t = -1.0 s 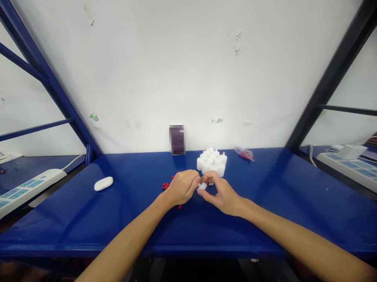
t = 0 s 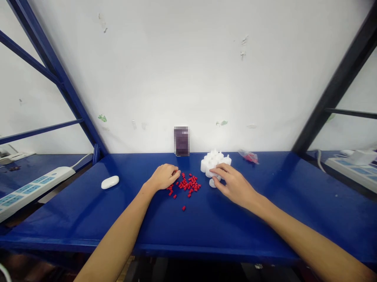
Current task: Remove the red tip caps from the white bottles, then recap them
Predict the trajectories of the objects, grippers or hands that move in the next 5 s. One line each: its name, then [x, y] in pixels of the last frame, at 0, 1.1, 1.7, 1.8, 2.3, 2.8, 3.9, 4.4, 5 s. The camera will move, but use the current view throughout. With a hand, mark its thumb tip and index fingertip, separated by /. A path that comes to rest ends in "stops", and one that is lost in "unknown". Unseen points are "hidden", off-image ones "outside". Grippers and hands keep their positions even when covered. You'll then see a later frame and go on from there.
white nozzle cap: [216, 177] [211, 184] [209, 179] [209, 178] [208, 179] [209, 190] [205, 186] [230, 163] hidden
left hand: [179, 171]/[173, 179] [175, 163]/[176, 169] [183, 173]/[185, 174] [183, 174]/[185, 174] [182, 169]/[183, 169] [198, 173]/[200, 171] [176, 164]/[177, 165] stops
right hand: [216, 177]/[209, 172] [211, 186]/[209, 186] [213, 184]/[209, 180] [213, 184]/[209, 181] [210, 184]/[206, 177] [205, 194]/[205, 192] [205, 189]/[202, 188] [230, 163]/[226, 160] [231, 173]/[227, 167]

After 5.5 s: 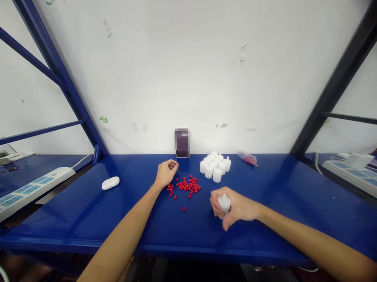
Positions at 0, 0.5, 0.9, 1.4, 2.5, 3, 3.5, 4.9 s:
white bottle-shaped stack of nozzle caps: [224, 204] [215, 187] [216, 190] [216, 193] [214, 191] [208, 192] [211, 187] [210, 193]
white nozzle cap with red tip: hidden hidden hidden hidden [184, 159] [162, 167] hidden [163, 168]
left hand: [178, 165]/[179, 166] [201, 172]/[202, 171] [217, 186]/[215, 186] [217, 190]/[217, 187] [179, 156]/[180, 157] [164, 161]/[163, 156] [180, 176]/[181, 177] [207, 190]/[207, 189]
right hand: [222, 233]/[224, 210] [212, 183]/[209, 189] [217, 190]/[211, 196] [213, 181]/[210, 195] [210, 175]/[206, 188] [205, 183]/[201, 192] [209, 175]/[203, 181] [202, 182]/[206, 197]

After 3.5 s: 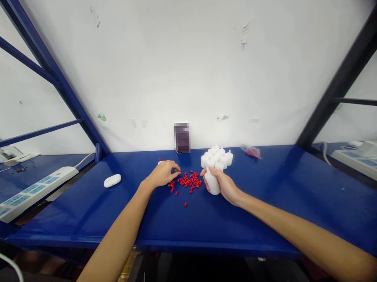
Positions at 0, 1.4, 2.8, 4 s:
left hand: [181, 172]/[181, 173] [207, 185]/[208, 184] [161, 155]/[160, 152] [210, 173]/[208, 172]
right hand: [210, 170]/[204, 176] [202, 177]/[207, 192] [208, 178]/[213, 193] [210, 167]/[208, 184]

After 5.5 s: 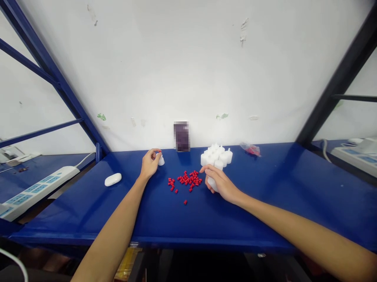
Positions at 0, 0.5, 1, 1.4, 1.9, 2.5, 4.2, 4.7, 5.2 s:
white bottle-shaped stack of nozzle caps: hidden hidden hidden hidden hidden hidden [219, 165] [217, 173] [214, 180]
white nozzle cap with red tip: hidden hidden hidden hidden hidden [164, 148] [159, 153] stops
left hand: [162, 153]/[162, 152] [168, 155]/[167, 154] [187, 172]/[188, 171] [197, 171]/[197, 170] [210, 186]/[211, 184] [164, 146]/[164, 145] unknown
right hand: [206, 170]/[201, 174] [210, 174]/[205, 177] [208, 179]/[203, 178] [212, 181]/[208, 184] [206, 182]/[208, 188] [207, 173]/[203, 172] [218, 160]/[218, 156] [218, 168]/[215, 167] [216, 177]/[208, 177]

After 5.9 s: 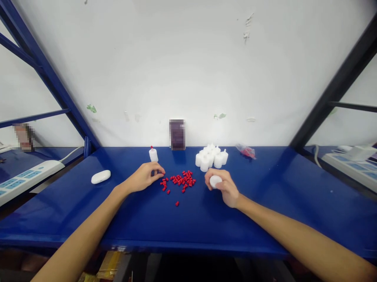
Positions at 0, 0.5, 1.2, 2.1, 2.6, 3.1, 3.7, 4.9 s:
white bottle-shaped stack of nozzle caps: [216, 182] [215, 180] [213, 184] [206, 185] [205, 183] stops
left hand: [165, 173]/[166, 175] [212, 164]/[212, 162] [210, 174]/[210, 172] [162, 156]/[163, 151] [181, 170]/[183, 170] [185, 169]/[189, 169] [200, 178]/[201, 177] [161, 154]/[162, 151]
right hand: [217, 184]/[211, 186] [210, 172]/[206, 174] [206, 169]/[208, 187] [201, 175]/[200, 186] [201, 174]/[203, 185] [204, 172]/[202, 181] [202, 173]/[202, 184] [203, 172]/[197, 175]

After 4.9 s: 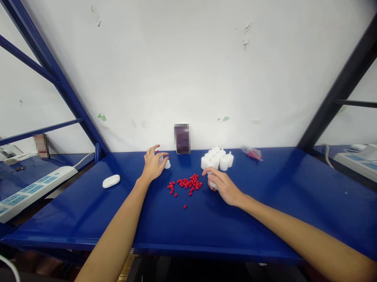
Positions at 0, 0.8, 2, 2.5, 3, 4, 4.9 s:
white bottle-shaped stack of nozzle caps: [213, 183] [211, 180] [216, 179] [214, 182] [211, 178] [214, 181] [221, 185]
white nozzle cap with red tip: hidden hidden hidden hidden [209, 175] [167, 161] [167, 159]
left hand: [167, 157]/[168, 154] [199, 175]/[199, 176] [203, 177]/[205, 176] [211, 179]/[212, 179] [205, 172]/[205, 171] [175, 158]/[177, 156] [208, 171]/[212, 172]
right hand: [209, 175]/[204, 178] [209, 175]/[205, 182] [217, 174]/[212, 181] [209, 177]/[215, 188] [210, 174]/[208, 178] [214, 176]/[208, 179] [215, 179]/[212, 186]

